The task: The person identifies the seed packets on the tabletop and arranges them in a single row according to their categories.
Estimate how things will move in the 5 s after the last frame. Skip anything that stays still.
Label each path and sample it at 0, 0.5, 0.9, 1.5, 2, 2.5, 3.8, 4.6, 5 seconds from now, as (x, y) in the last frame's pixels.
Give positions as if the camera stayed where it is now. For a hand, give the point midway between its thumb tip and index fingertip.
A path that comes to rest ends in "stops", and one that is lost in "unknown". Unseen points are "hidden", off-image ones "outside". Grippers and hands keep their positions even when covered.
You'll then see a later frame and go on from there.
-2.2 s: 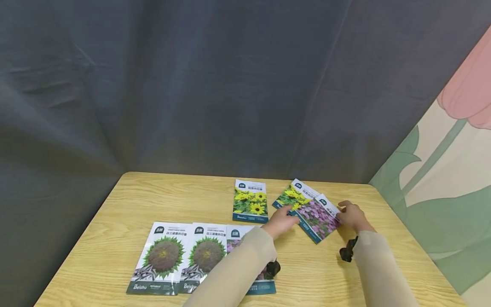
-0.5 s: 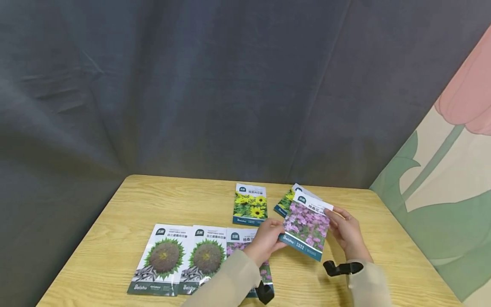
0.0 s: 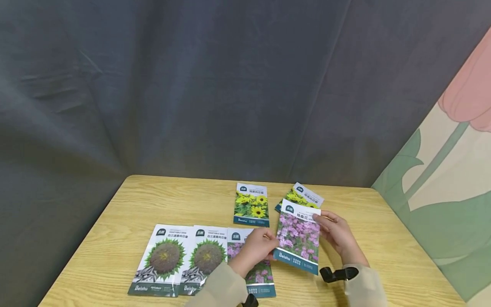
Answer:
purple flower seed packet: (298, 237) (294, 249) (292, 254) (289, 260) stops
left hand: (285, 242) (282, 259) (280, 272) (277, 280) (274, 280) (274, 281) (273, 271) (249, 208) unknown
right hand: (320, 215) (314, 230) (310, 234) (308, 238) (306, 240) (305, 239) (308, 237) (298, 214) unknown

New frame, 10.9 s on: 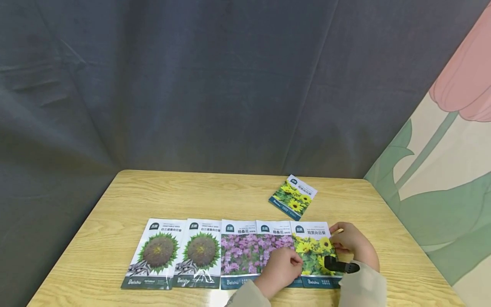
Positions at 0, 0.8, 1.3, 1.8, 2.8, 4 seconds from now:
left hand: (308, 267) (308, 265) (309, 263) (302, 244) (267, 198) unknown
right hand: (335, 236) (336, 239) (333, 235) (331, 221) (321, 198) unknown

